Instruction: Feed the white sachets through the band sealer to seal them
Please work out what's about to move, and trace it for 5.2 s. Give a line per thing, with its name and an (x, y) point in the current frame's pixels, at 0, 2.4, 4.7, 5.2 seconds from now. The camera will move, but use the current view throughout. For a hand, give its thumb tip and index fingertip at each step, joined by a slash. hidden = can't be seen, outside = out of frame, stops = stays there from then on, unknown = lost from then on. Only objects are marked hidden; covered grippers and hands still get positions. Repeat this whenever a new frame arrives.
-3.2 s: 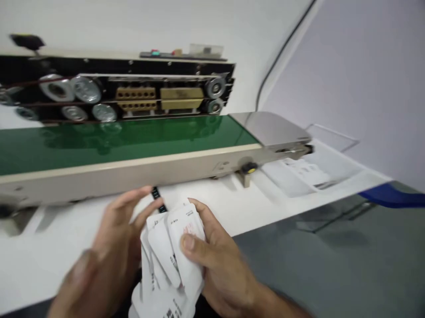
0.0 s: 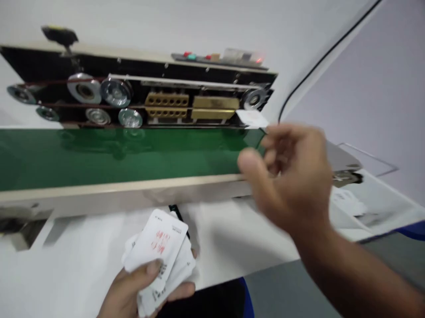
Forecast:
white printed sachet: hidden (252, 117) (157, 124) (157, 124)
white printed sachet: hidden (162, 256) hidden (289, 129)
right hand: (238, 156)/(261, 131) (252, 110)/(250, 116) unknown

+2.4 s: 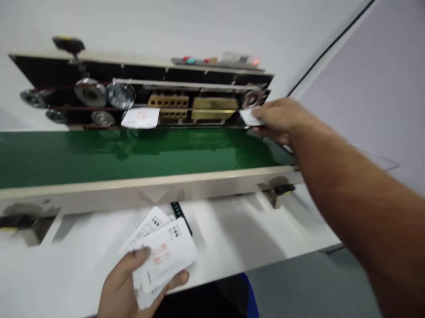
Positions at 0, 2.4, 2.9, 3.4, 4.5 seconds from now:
white printed sachet: (250, 117) (158, 126) stops
white printed sachet: (166, 252) hidden (286, 127) (250, 118) (201, 120)
white printed sachet: hidden hidden hidden (154, 244) (168, 232)

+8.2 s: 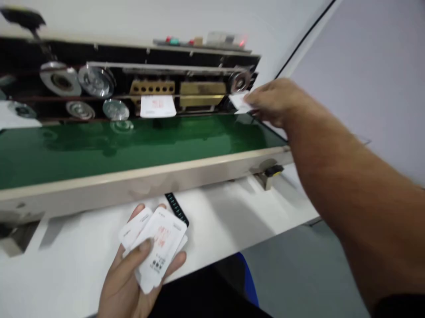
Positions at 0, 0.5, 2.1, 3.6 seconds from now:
stack of white sachets: (154, 245) (155, 237) (157, 229) (158, 238)
white printed sachet: (241, 102) (219, 106) stops
white printed sachet: (161, 243) (169, 236) hidden (184, 107)
white printed sachet: hidden hidden (164, 229) (238, 102)
left hand: (149, 238)/(140, 213) (148, 225)/(147, 214) (148, 224)/(148, 215) (140, 221)/(159, 217)
right hand: (247, 100)/(249, 105) (162, 238)/(167, 198) unknown

